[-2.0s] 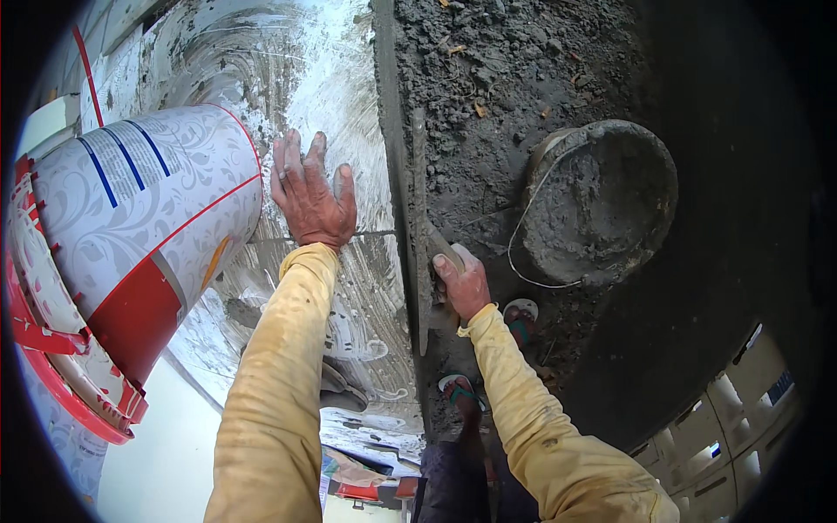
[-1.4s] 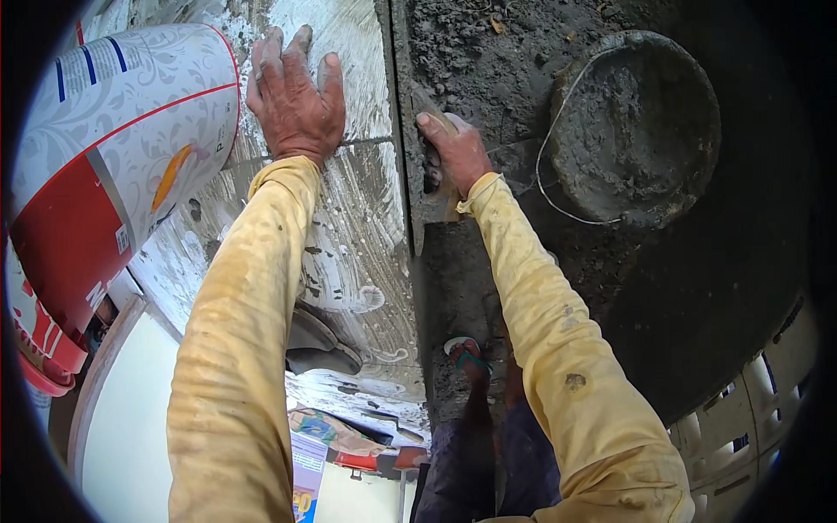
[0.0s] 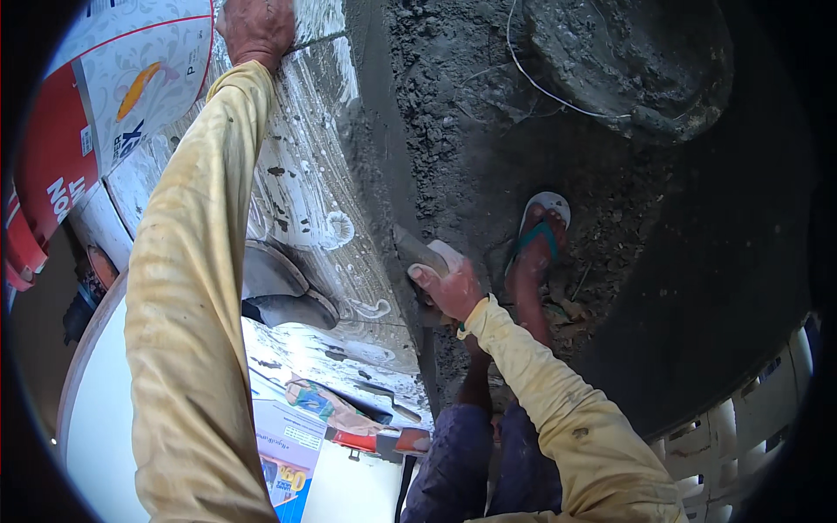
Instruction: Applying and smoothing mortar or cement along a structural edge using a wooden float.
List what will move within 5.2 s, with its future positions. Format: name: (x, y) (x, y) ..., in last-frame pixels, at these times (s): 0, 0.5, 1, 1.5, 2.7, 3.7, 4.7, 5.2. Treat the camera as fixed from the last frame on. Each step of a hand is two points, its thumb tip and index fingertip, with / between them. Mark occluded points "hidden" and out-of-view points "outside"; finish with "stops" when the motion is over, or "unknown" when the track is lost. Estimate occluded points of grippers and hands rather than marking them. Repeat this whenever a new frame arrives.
wooden plastering float: (411, 261) (433, 109) (436, 112) (421, 152) (414, 224) (412, 185) (406, 232) (444, 327)
left hand: outside (310, 72)/(273, 46) (336, 72)/(297, 41) (333, 71)/(298, 41) (331, 67)/(299, 37) (336, 73)/(300, 41) stops
right hand: (415, 252)/(430, 249) (440, 66)/(426, 93) (435, 68)/(425, 92) (429, 124)/(426, 143) (412, 211)/(422, 218) (413, 148)/(417, 176) (409, 193)/(414, 227) (454, 325)/(449, 338)

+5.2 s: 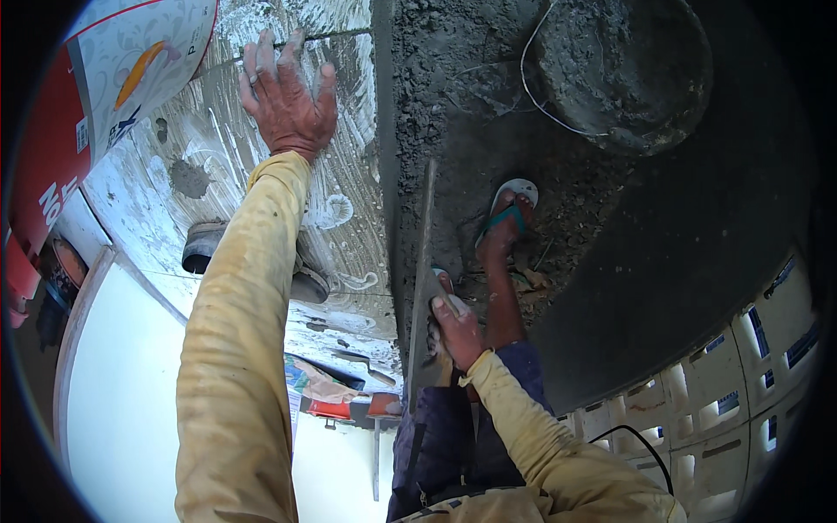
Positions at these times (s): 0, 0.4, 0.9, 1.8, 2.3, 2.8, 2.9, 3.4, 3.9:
wooden plastering float: (426, 298) (388, 262) (425, 297) (613, 243) (615, 220) (596, 160) (593, 156) (569, 128) hidden
right hand: (436, 297)/(430, 308) (398, 251)/(397, 241) (430, 295)/(427, 300) (642, 260)/(610, 235) (633, 218)/(613, 197) (576, 158)/(552, 137) (577, 147)/(553, 126) (587, 124)/(558, 103) unknown

